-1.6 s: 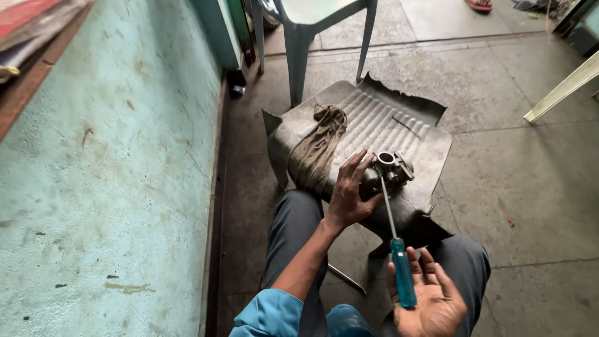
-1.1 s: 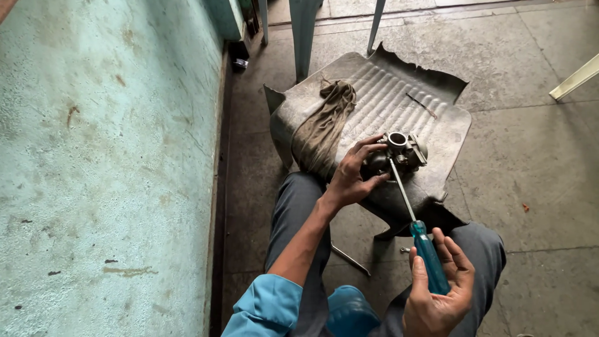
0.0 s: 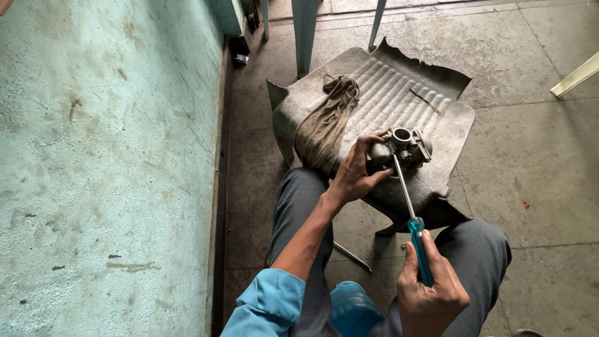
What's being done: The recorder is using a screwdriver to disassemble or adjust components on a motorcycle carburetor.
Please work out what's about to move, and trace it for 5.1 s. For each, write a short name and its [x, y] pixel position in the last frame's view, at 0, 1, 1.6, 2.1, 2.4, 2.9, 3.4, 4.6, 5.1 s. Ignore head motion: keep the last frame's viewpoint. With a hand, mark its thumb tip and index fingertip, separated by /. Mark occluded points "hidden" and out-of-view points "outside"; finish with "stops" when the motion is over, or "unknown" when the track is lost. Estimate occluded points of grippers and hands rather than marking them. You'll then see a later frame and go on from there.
teal-handled screwdriver: [415, 224] [414, 227] [413, 226] [401, 226] [405, 225] stops
right hand: [410, 245]/[428, 230] [422, 250]/[433, 246] [420, 249]/[428, 247] [401, 248]/[414, 242] [402, 250]/[422, 243] [405, 247]/[418, 249] [403, 246]/[424, 242] [416, 250]/[420, 239] [407, 248]/[420, 233]

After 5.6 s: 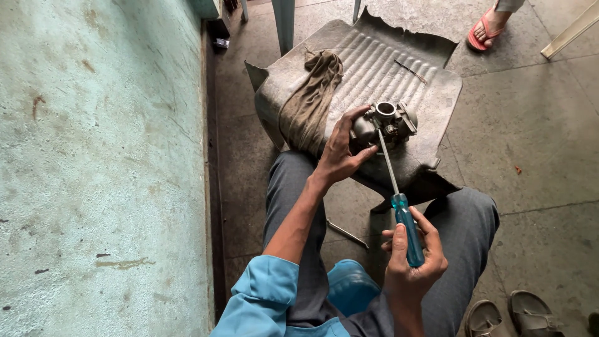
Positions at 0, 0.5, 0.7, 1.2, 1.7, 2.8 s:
left hand: [377, 151]/[366, 107] [377, 144]/[374, 114] [376, 139]/[373, 111] [373, 133]/[371, 108] [374, 139]/[374, 113] [376, 147]/[377, 119]

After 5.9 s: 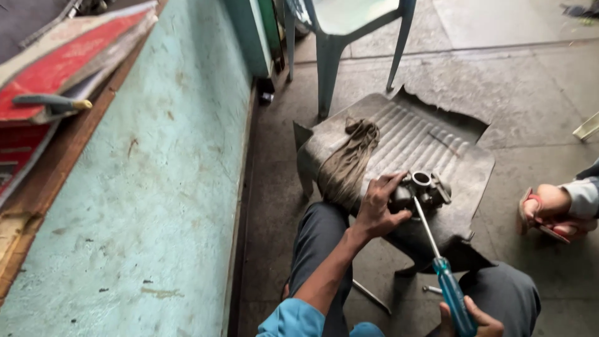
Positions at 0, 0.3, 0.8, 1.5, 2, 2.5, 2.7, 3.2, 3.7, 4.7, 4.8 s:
teal-handled screwdriver: [441, 266] [439, 266] [442, 266] [439, 261] [439, 267] [447, 269] [445, 265] [448, 266] [451, 267] stops
left hand: [407, 215]/[404, 174] [405, 215]/[403, 172] [404, 215]/[403, 172] [403, 212]/[402, 169] [403, 211]/[406, 169] [402, 212]/[408, 172] [410, 216]/[409, 169] [418, 210]/[411, 169] stops
right hand: [450, 300]/[471, 314] [440, 301]/[470, 307] [449, 302]/[480, 306] [446, 301]/[474, 305] [432, 289]/[448, 267] [449, 284]/[468, 263] [440, 289]/[453, 257] [443, 281]/[470, 266] [449, 280]/[461, 265] [461, 275]/[470, 263] [451, 278]/[471, 257]

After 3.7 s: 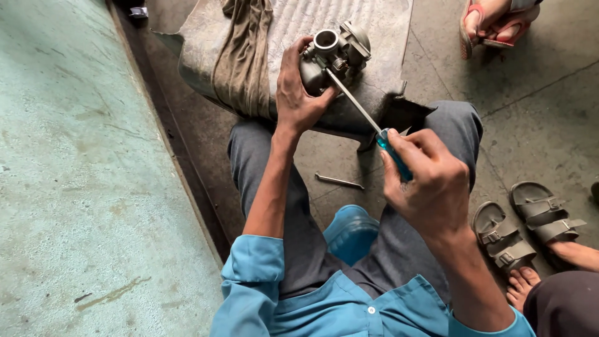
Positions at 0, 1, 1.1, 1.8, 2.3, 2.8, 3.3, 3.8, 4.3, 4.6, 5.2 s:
teal-handled screwdriver: [383, 137] [389, 133] [385, 131] [385, 133] [386, 121] [383, 127] [387, 128] [386, 121] [389, 115] [380, 117] [385, 138]
left hand: [339, 83]/[310, 38] [341, 83]/[309, 34] [343, 83]/[311, 36] [339, 82]/[307, 39] [338, 82]/[311, 50] [340, 79]/[303, 40] [343, 82]/[315, 34] [338, 77]/[310, 29] [335, 81]/[311, 36] [328, 83]/[306, 32] [338, 86]/[311, 33]
right hand: [386, 151]/[391, 130] [397, 139]/[404, 120] [386, 148]/[401, 114] [392, 161]/[404, 120] [395, 141]/[401, 119] [382, 143]/[390, 113] [388, 138]/[406, 149] [388, 129]/[399, 131] [389, 123]/[402, 126] [391, 122]/[387, 135] [426, 132]/[390, 129]

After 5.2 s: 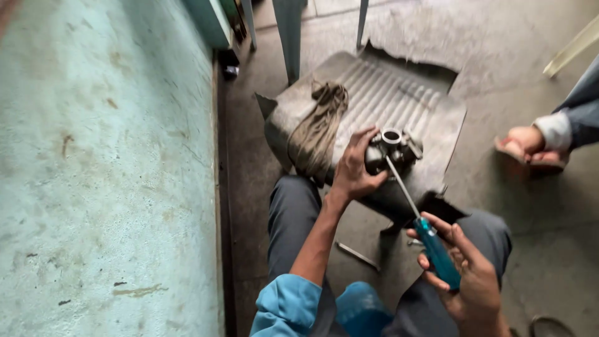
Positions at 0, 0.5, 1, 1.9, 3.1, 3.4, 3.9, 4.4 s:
teal-handled screwdriver: [421, 223] [420, 225] [424, 231] [440, 217] [437, 211] [440, 216] [439, 214] [432, 214]
metal motorcycle carburetor: [392, 152] [403, 153] [403, 158] [400, 156] [417, 151] [417, 151] [410, 151] [410, 149]
left hand: [388, 171]/[378, 129] [401, 175]/[395, 126] [400, 178]/[395, 134] [403, 176]/[388, 138] [354, 307]/[320, 273] [390, 161]/[369, 117] [389, 161]/[390, 132] [389, 160]/[389, 132]
right hand: [459, 227]/[426, 217] [431, 233]/[413, 223] [424, 241]/[421, 225] [465, 226]/[463, 230] [447, 229]/[464, 229] [450, 234]/[466, 236] [444, 236]/[464, 231] [432, 243]/[441, 232]

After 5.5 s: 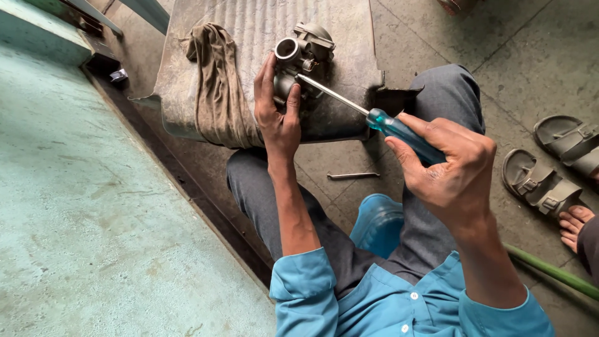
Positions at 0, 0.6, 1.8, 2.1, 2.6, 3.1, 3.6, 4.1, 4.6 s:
right hand: [391, 139]/[402, 114] [399, 125]/[398, 116] [392, 131]/[397, 120] [393, 134]/[399, 114] [394, 130]/[415, 113] [393, 133]/[400, 118] [393, 133]/[403, 113] [396, 129]/[398, 115] [394, 129]/[404, 117]

